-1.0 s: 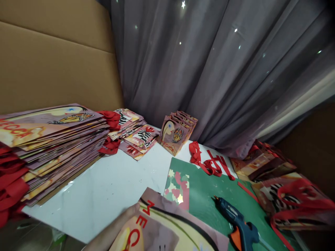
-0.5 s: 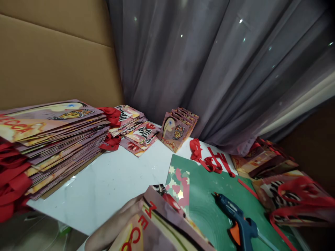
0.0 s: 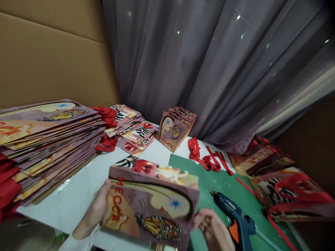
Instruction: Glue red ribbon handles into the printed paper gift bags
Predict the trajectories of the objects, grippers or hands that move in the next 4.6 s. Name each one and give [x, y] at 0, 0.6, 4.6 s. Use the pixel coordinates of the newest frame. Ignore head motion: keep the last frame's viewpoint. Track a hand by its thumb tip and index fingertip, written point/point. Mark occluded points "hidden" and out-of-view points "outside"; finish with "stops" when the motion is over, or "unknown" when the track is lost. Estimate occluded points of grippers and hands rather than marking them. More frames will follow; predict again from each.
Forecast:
purple butterfly gift bag: [150, 208] [203, 160] hidden
left hand: [109, 173]/[127, 172] [145, 152]/[148, 143] [134, 147]/[142, 138]
right hand: [207, 218]/[196, 206] [192, 172]/[199, 172] [168, 150]/[177, 146]

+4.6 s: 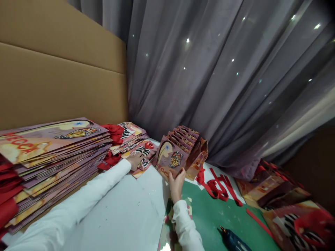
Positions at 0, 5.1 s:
right hand: [172, 171]/[181, 167] outside

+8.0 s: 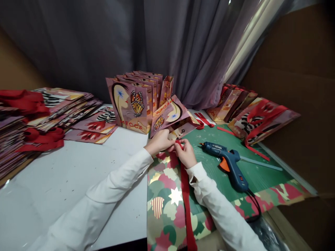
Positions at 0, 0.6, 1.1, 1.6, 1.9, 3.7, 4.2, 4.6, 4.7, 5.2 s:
purple butterfly gift bag: [173, 119] [173, 120] [173, 120] [172, 120] [171, 121] [170, 128] stops
red ribbon handle: [186, 195] [186, 198] [185, 198] [185, 198] [185, 198] [176, 181] [177, 183] stops
left hand: [172, 141]/[171, 137] [173, 142]/[172, 137] [172, 140]/[172, 138] [172, 141]/[172, 143] [172, 140]/[172, 143] [178, 150]/[181, 146] [173, 146]/[175, 144] [172, 149]/[175, 146] [172, 148]/[174, 146] [175, 150]/[176, 148]
right hand: [174, 142]/[177, 143] [176, 140]/[176, 144] [174, 141]/[173, 148] [172, 143]/[172, 152] [172, 142]/[172, 150] [180, 149]/[180, 158] [177, 153]/[174, 159] [176, 152]/[175, 157] [177, 153]/[176, 156] [179, 149]/[178, 155]

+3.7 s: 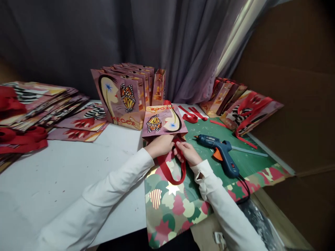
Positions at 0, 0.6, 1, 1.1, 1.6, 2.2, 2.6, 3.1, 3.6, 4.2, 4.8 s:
purple butterfly gift bag: [164, 122] [163, 122] [164, 122] [164, 122] [164, 122] [165, 122] [165, 122] [167, 122] [165, 129] stops
red ribbon handle: [173, 173] [174, 175] [174, 176] [174, 176] [173, 177] [172, 178] [172, 178] [173, 179] [174, 185] stops
right hand: [175, 142]/[175, 151] [172, 146]/[170, 152] [172, 146]/[171, 150] [172, 146]/[171, 150] [175, 142]/[173, 148] [176, 144]/[175, 148] [175, 143]/[176, 147] [176, 140]/[178, 144] [181, 143]/[190, 131] [178, 130]/[176, 130] [179, 148]/[172, 136]

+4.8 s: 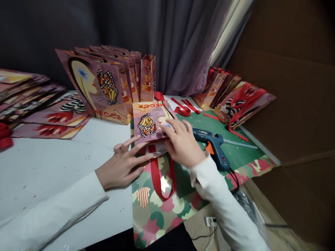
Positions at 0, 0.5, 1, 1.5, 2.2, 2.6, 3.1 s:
blue hot glue gun: [213, 144] [213, 144] [213, 144] [211, 143] [218, 157] [182, 146] [173, 148]
left hand: [141, 165]/[155, 157] [141, 166]/[156, 157] [139, 167]/[156, 158] [139, 168]/[156, 158] [139, 166]/[157, 157] [137, 169]/[156, 158] [134, 171]/[155, 157]
right hand: [168, 144]/[160, 132] [171, 199]/[163, 184] [176, 175]/[173, 169] [209, 152]/[215, 153] [210, 173]/[209, 165] [192, 156]/[189, 155] [182, 158]/[180, 154]

